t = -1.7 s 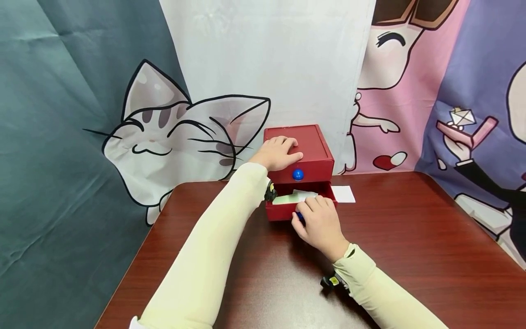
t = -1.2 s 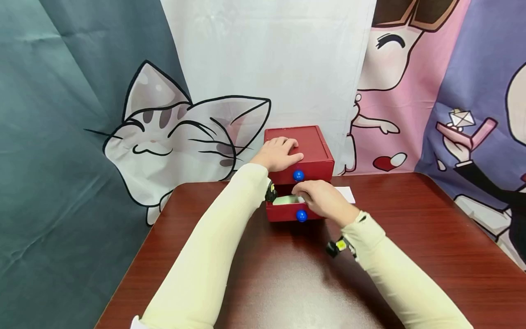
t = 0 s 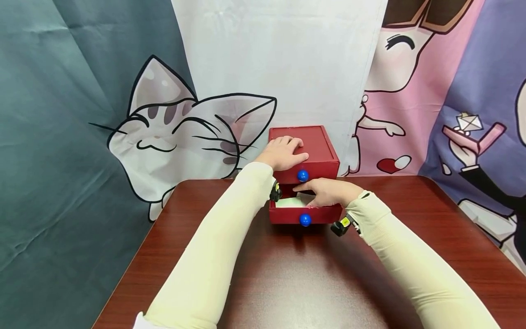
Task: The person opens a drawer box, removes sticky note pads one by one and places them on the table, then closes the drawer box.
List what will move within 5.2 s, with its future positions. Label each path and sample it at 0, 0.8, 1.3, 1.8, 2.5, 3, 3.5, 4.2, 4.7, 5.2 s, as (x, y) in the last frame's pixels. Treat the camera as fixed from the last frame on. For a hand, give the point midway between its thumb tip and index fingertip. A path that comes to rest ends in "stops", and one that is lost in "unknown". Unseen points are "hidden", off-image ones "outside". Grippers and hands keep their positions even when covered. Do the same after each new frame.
light green sticky note pad: (290, 203) (288, 203) (288, 202) (289, 200) (290, 197) (297, 195) (311, 196) (322, 184) (339, 176) (350, 174)
right hand: (299, 201) (295, 209) (296, 208) (299, 208) (299, 204) (305, 198) (322, 194) (336, 183) (354, 176) (365, 176)

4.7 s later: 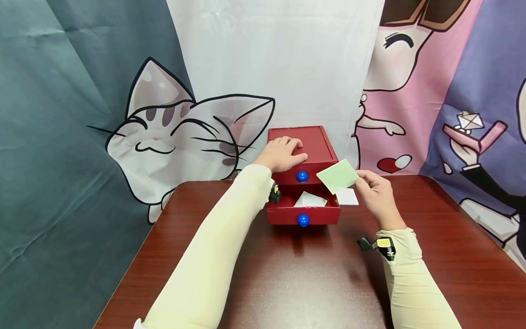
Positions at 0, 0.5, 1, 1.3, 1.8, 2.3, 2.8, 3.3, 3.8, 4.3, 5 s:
light green sticky note pad: (338, 176) (348, 175) (354, 180) (354, 183) (361, 197) (361, 205) (350, 211) (350, 222) (352, 226) (350, 225) (350, 221)
right hand: (353, 176) (364, 176) (369, 180) (369, 183) (371, 188) (363, 194) (345, 213) (345, 224) (346, 230) (344, 229) (345, 222)

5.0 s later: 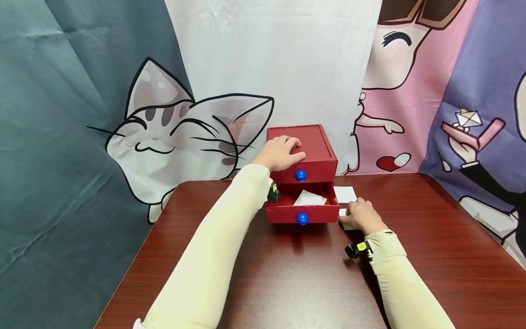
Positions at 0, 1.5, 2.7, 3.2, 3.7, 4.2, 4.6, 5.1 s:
light green sticky note pad: (349, 219) (364, 220) stops
right hand: (344, 220) (350, 178) (316, 194) (310, 200) (310, 210) (310, 211) (311, 219) (306, 210)

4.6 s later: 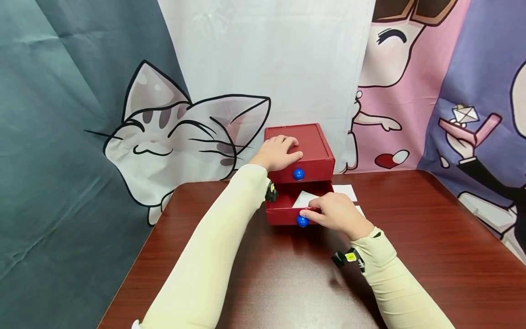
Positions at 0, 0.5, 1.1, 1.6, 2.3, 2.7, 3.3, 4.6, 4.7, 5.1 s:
white and yellow sticky note pad: (307, 200) (307, 200) (304, 203) (302, 202) (306, 192) (305, 192) (314, 186) (371, 197) (372, 200) (372, 210)
right hand: (309, 217) (303, 209) (302, 206) (305, 205) (306, 197) (300, 196) (310, 188) (368, 194) (371, 197) (368, 208)

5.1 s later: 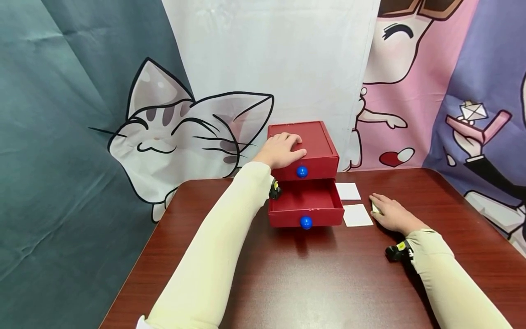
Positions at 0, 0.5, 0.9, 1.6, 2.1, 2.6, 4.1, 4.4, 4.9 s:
white and yellow sticky note pad: (376, 208) (378, 210) (381, 204) (379, 192) (373, 189) (373, 188) (379, 188) stops
right hand: (372, 206) (375, 209) (380, 203) (374, 193) (372, 190) (372, 190) (397, 185) (392, 188) (368, 181)

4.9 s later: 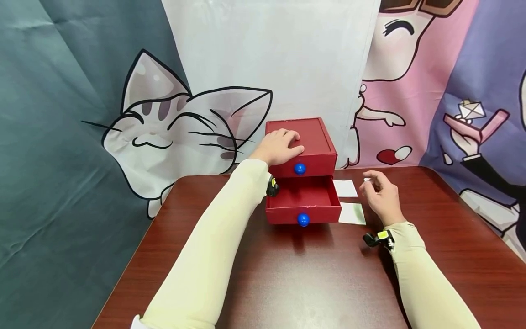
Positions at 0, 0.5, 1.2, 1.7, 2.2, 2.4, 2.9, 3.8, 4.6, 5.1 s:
red drawer with blue knob: (303, 205) (303, 205) (303, 205) (303, 205) (303, 206) (304, 203) (302, 194) (300, 187) stops
right hand: (366, 179) (344, 179) (321, 196) (305, 218) (303, 226) (303, 223) (298, 208) (296, 194) (295, 209) (294, 212)

